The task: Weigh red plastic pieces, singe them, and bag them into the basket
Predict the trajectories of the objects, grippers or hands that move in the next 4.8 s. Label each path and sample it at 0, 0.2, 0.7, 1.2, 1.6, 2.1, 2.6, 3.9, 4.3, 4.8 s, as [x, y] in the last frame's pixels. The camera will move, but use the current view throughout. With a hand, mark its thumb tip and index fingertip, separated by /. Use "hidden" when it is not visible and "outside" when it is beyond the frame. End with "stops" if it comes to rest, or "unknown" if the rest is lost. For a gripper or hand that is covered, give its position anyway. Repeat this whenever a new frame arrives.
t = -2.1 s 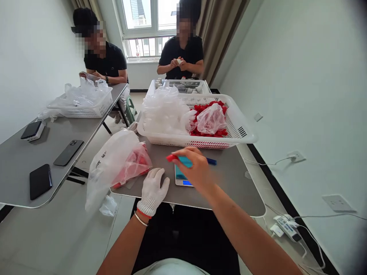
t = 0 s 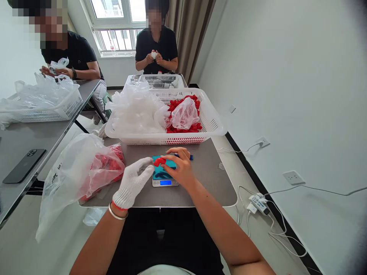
small red plastic piece: [159, 162] [157, 158] [150, 151] [152, 154] [155, 155] [161, 160] [161, 160] [148, 157] [158, 164] [160, 159]
blue lighter: [190, 157] [190, 157] [183, 155] [185, 152] [184, 149] [173, 157] [172, 159] [178, 157] [167, 166] [171, 160]
left hand: [151, 167]/[152, 162] [159, 160]/[158, 154] [150, 153]/[146, 149] [153, 156]/[150, 152] [155, 158]/[152, 153] [161, 164]/[158, 158] [160, 164]/[157, 158] [153, 158]/[152, 154] [158, 165]/[159, 161] [159, 163]/[158, 157]
right hand: [163, 162]/[162, 159] [159, 158]/[157, 155] [181, 157]/[180, 153] [177, 151]/[179, 151] [179, 150]/[179, 150] [175, 151]/[178, 164] [174, 155]/[174, 165] [169, 155]/[172, 159] [160, 164]/[159, 162] [166, 161]/[165, 158]

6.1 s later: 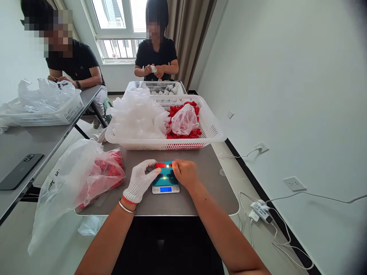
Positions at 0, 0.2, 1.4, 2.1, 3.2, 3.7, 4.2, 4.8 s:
small red plastic piece: [161, 166] [161, 166] [158, 168] [162, 181] [138, 201] hidden hidden hidden
blue lighter: [173, 166] [172, 165] [188, 160] stops
small translucent plastic bag: hidden hidden hidden hidden [160, 119] [165, 107] [160, 159] [166, 176]
left hand: [159, 169]/[157, 163] [160, 170]/[159, 164] [158, 170]/[155, 166] [158, 187]/[160, 185] [135, 197]/[139, 197] [131, 180]/[136, 180] [150, 166]/[147, 176] [160, 195]/[159, 197]
right hand: [174, 162]/[175, 170] [173, 162]/[176, 171] [160, 168]/[160, 172] [162, 179]/[161, 183] [157, 127]/[160, 128] [172, 105]/[170, 107] [185, 151]/[177, 154] [167, 174]/[168, 157]

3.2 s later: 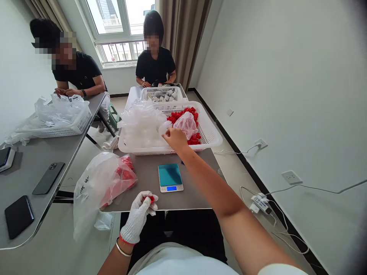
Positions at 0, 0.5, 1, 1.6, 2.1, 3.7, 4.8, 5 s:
small translucent plastic bag: [165, 129] [169, 120] [167, 166] [173, 180] [173, 181] [177, 184] [175, 187] [184, 192]
left hand: [150, 197]/[152, 197] [146, 184]/[149, 183] [161, 172]/[159, 180] [170, 195]/[169, 196] [146, 189]/[147, 191] unknown
right hand: [162, 136]/[165, 137] [175, 119]/[173, 120] [188, 159]/[182, 161] [174, 178]/[174, 165] [189, 163]/[187, 165] [180, 191]/[181, 170] [190, 188]/[188, 171] [178, 191]/[175, 182]

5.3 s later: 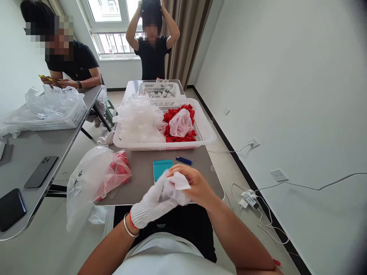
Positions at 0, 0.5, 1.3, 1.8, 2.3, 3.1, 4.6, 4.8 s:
small translucent plastic bag: [175, 187] [197, 99] [183, 124] stops
small red plastic piece: hidden hidden hidden hidden [147, 171] [167, 168] [153, 180] [148, 175]
left hand: [175, 199]/[174, 183] [145, 183]/[143, 172] unknown
right hand: [173, 179]/[171, 178] [203, 103]/[203, 95] [110, 183]/[104, 189] unknown

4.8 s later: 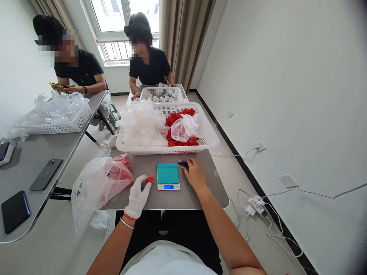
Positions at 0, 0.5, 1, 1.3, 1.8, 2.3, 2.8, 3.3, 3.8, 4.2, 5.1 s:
blue lighter: [183, 163] [187, 165] [191, 167] [189, 168] [190, 167] [172, 171] [168, 176] [169, 178] [169, 173] [173, 179] [158, 178]
small red plastic piece: [150, 180] [150, 179] [151, 171] [152, 172] [152, 172] [155, 175] [156, 175] [157, 175] [158, 176] [149, 175] [152, 174]
left hand: [148, 183]/[147, 177] [149, 182]/[147, 176] [150, 174]/[147, 170] [152, 174]/[149, 170] [152, 175]/[149, 170] [154, 178]/[153, 173] [155, 178]/[153, 175] [156, 179]/[154, 175] [156, 179]/[154, 175] [148, 173]/[150, 171] [152, 176]/[152, 169]
right hand: [183, 164]/[183, 160] [185, 166]/[184, 160] [187, 166]/[186, 167] [183, 165]/[187, 171] [186, 168]/[188, 167] [171, 166]/[173, 181] [168, 172]/[170, 184] [168, 173]/[172, 183] [168, 170]/[171, 179] [166, 176]/[169, 179] [152, 178]/[155, 176]

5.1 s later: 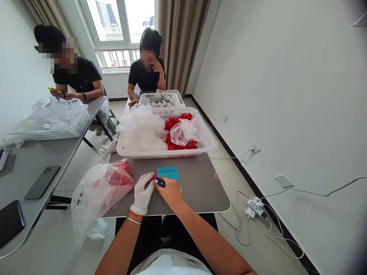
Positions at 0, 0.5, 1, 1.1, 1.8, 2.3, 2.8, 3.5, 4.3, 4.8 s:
blue lighter: [160, 182] [166, 182] [170, 176] [170, 177] [172, 180] [184, 170] [192, 176] stops
left hand: [153, 181]/[154, 174] [157, 182]/[156, 177] [158, 184]/[156, 179] [158, 184]/[155, 179] [155, 183]/[153, 177] [153, 179]/[155, 176] [152, 179]/[153, 174] [159, 185]/[159, 177] [156, 183]/[155, 181] [156, 184]/[155, 180]
right hand: [154, 182]/[156, 180] [160, 181]/[160, 178] [168, 173]/[172, 184] [168, 174]/[172, 184] [170, 177]/[173, 187] [183, 172]/[182, 169] [180, 178]/[177, 174] [160, 182]/[156, 179] [163, 182]/[162, 179] [157, 179]/[159, 183]

